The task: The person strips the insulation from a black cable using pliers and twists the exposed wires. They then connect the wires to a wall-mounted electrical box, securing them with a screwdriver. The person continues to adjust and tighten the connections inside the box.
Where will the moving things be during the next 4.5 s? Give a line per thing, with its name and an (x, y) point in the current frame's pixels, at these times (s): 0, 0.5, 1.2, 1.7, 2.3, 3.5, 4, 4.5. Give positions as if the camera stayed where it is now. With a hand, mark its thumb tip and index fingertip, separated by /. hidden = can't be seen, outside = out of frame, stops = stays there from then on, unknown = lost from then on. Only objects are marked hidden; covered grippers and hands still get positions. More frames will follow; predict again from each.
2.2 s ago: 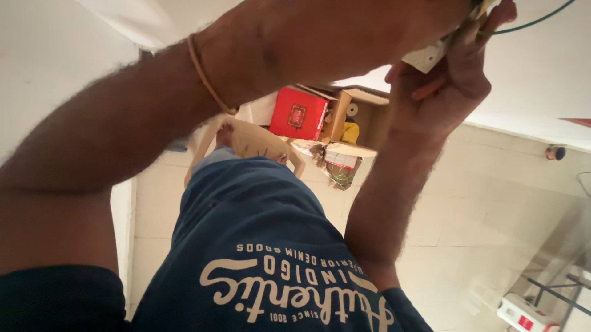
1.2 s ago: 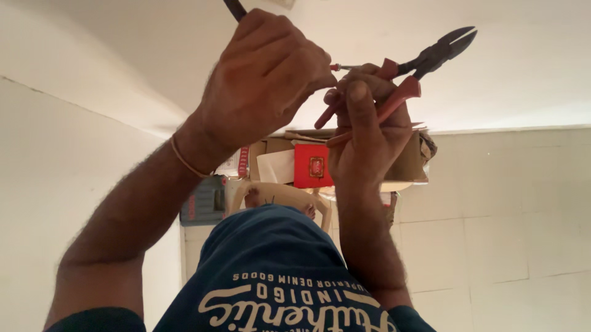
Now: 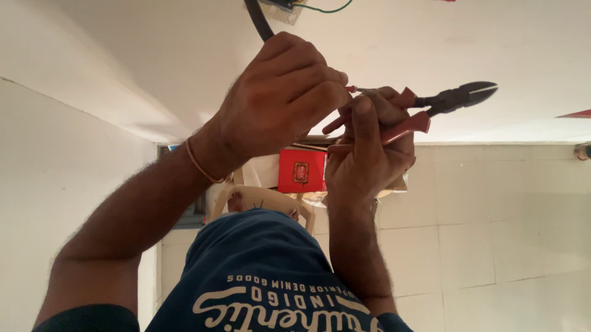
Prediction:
red-handled cutting pliers: (420, 109) (414, 121) (393, 127) (361, 78) (375, 114) (383, 66) (367, 112) (401, 83)
thick black cable: (260, 22) (258, 21) (255, 27) (257, 23) (259, 15) (264, 16) outside outside
left hand: (342, 102)/(335, 98) (340, 101)/(335, 97) (338, 123)/(325, 115) (338, 114)/(324, 110) (333, 120)/(320, 117) (338, 112)/(326, 118) (336, 108)/(335, 89) (328, 104)/(327, 87)
right hand: (365, 103)/(363, 101) (355, 98)/(369, 124) (361, 95)/(363, 99) (358, 109)/(348, 105) (355, 105)/(372, 118) (358, 106)/(358, 97) (360, 121)/(358, 106) (390, 64)/(403, 63)

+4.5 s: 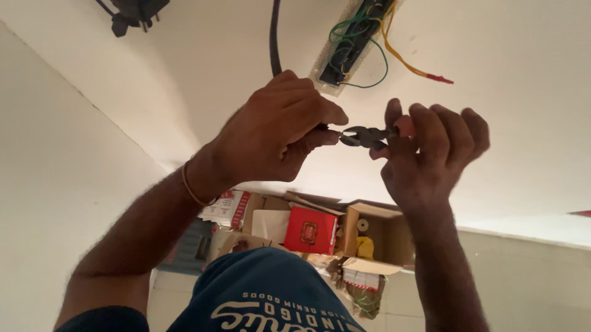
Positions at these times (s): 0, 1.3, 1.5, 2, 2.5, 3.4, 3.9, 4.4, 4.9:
red-handled cutting pliers: (392, 136) (411, 143) (402, 125) (393, 122) (361, 112) (373, 132) (375, 133) (376, 132) (377, 127)
white switchboard panel: (351, 41) (351, 41) (351, 41) (351, 41) (351, 41) (345, 117) stops
joined green and yellow wires: (368, 87) (368, 87) (368, 87) (368, 87) (368, 87) (372, 126) stops
left hand: (336, 141)/(337, 127) (340, 131)/(336, 121) (337, 136)/(337, 125) (337, 129)/(339, 126) (330, 134)/(323, 126) (319, 134)/(322, 127) (313, 133)/(314, 130) (318, 133)/(317, 128) (312, 128)/(316, 123)
right hand: (385, 122)/(394, 122) (357, 156)/(368, 144) (353, 140)/(353, 126) (358, 126)/(352, 128) (347, 107)/(344, 98) (360, 136)/(349, 129) (362, 135)/(349, 128) (364, 135)/(352, 129) (358, 134)/(352, 125)

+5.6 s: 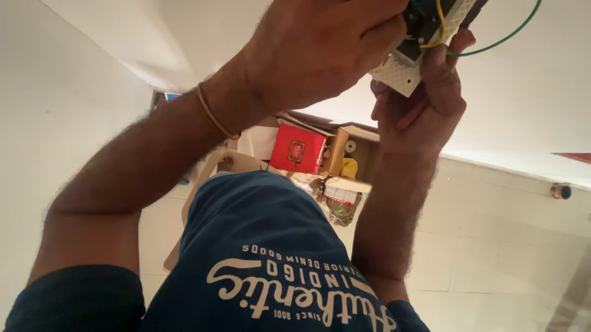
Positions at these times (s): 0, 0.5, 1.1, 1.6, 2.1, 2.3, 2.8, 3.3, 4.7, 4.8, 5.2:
red-handled cutting pliers: (460, 41) (459, 42) (459, 46) (456, 46) (456, 49) (465, 51) (474, 58) (439, 34) (456, 58) (459, 59) (445, 54)
white switchboard panel: (427, 37) (427, 34) (423, 44) (414, 50) (410, 51) (415, 52) (435, 50) (404, 7) (357, 20) (357, 22) (357, 10)
joined green and yellow wires: (480, 51) (480, 51) (477, 58) (475, 58) (476, 60) (483, 63) (464, 72) (455, 46) (418, 54) (417, 58) (411, 57)
left hand: (370, 45)/(376, 35) (382, 45)/(381, 28) (385, 57)/(382, 41) (376, 55)/(385, 40) unknown
right hand: (445, 50)/(424, 34) (442, 48)/(424, 31) (435, 60)/(424, 36) (432, 65)/(431, 32) (429, 60)/(406, 48) (431, 61)/(414, 53) (437, 72)/(422, 70) (410, 42)/(395, 40) (378, 42)/(395, 40) (379, 46)/(399, 41) (379, 54)/(389, 47)

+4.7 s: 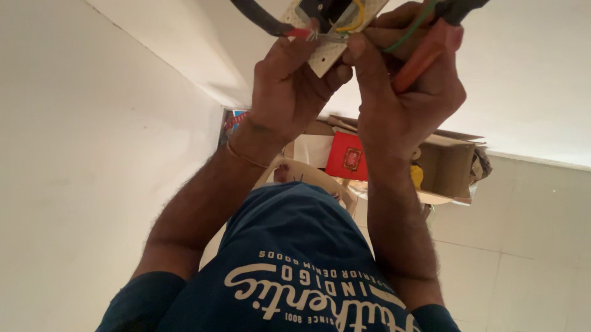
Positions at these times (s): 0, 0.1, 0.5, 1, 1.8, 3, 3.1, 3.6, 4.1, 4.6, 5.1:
red-handled cutting pliers: (438, 44) (442, 45) (435, 42) (400, 76) hidden hidden hidden (257, 94) (257, 93) (267, 96) (276, 98)
thick black cable: (259, 17) (259, 17) (259, 17) (259, 17) outside outside outside outside outside outside outside
white switchboard panel: (331, 22) (329, 23) (326, 13) outside outside outside outside outside outside outside outside
joined green and yellow wires: (392, 46) (393, 50) (396, 50) (389, 11) (416, 11) (396, 13) (383, 12) outside outside (386, 30) (390, 18)
left hand: (301, 36)/(332, 28) (300, 34)/(333, 29) (320, 44)/(338, 22) (322, 17)/outside (327, 29)/(338, 9) (343, 34)/outside (342, 30)/outside (345, 43)/outside (352, 46)/outside (348, 42)/outside (341, 43)/outside
right hand: (354, 39)/(371, 35) (356, 43)/(375, 35) (366, 51)/(376, 42) (373, 84)/(365, 83) (288, 68)/(293, 8) (480, 15)/outside (456, 24)/(471, 2) (363, 61)/(357, 30) (336, 32)/(348, 11) (438, 55)/(447, 61) (371, 46)/(373, 40)

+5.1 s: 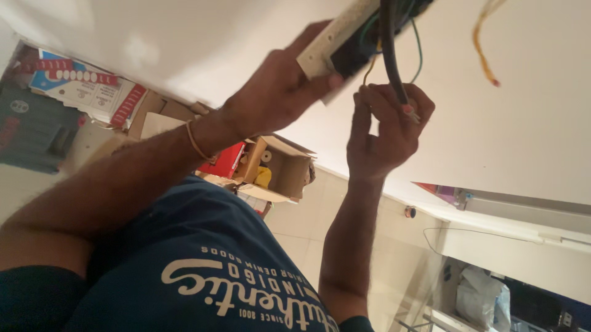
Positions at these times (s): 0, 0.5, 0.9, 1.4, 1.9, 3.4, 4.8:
red-handled cutting pliers: (247, 101) (252, 105) (256, 106) (277, 135) (283, 139) (307, 137) (310, 150)
thick black cable: (389, 55) (389, 55) (389, 55) (389, 55) (389, 55) (374, 35) (376, 54)
white switchboard panel: (358, 37) (337, 10) (335, 15) (365, 48) (381, 25) (374, 27) (374, 27)
joined green and yellow wires: (379, 81) (355, 62) (355, 74) (371, 82) (371, 76) (400, 90) (412, 95)
left hand: (336, 81)/(338, 25) (323, 42)/(323, 26) (322, 41)/(325, 31) (352, 96)/(356, 91) (358, 90)/(357, 83) (383, 81)/(373, 91) (383, 90)/(388, 100)
right hand: (356, 93)/(362, 91) (354, 75)/(346, 84) (344, 80)/(338, 71) (345, 105)/(362, 77) (353, 99)/(358, 95) (391, 95)/(395, 99) (400, 110)/(412, 129)

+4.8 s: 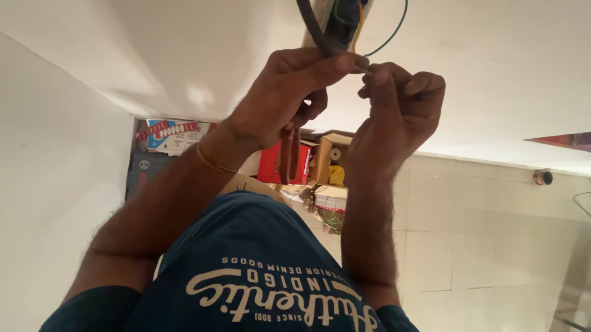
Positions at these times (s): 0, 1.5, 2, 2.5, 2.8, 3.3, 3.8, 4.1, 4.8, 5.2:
red-handled cutting pliers: (290, 148) (286, 140) (280, 139) (271, 139) (269, 140) (268, 133) (266, 127) (272, 123) (316, 146) (328, 146)
thick black cable: (313, 28) (311, 35) (296, 28) (290, 31) (286, 31) (283, 26) (279, 16) (285, 22) (342, 40) (347, 45)
joined green and yellow wires: (364, 55) hidden (330, 22) (330, 22) (330, 22) (330, 22) (330, 22) (330, 22) (380, 65) (383, 64)
left hand: (340, 61)/(362, 68) (338, 69)/(343, 71) (330, 72)/(327, 63) (325, 73)/(322, 67) (323, 71)/(319, 66) (319, 67)/(314, 62) (313, 58)/(307, 54) (310, 52)/(311, 45) (361, 80)/(371, 76) (366, 85)/(376, 79)
right hand: (386, 73)/(410, 88) (363, 82)/(399, 68) (346, 74)/(381, 57) (345, 75)/(374, 42) (342, 73)/(373, 42) (336, 64)/(362, 41) (344, 67)/(364, 52) (320, 51)/(336, 34) (388, 93)/(378, 84) (398, 94)/(386, 83)

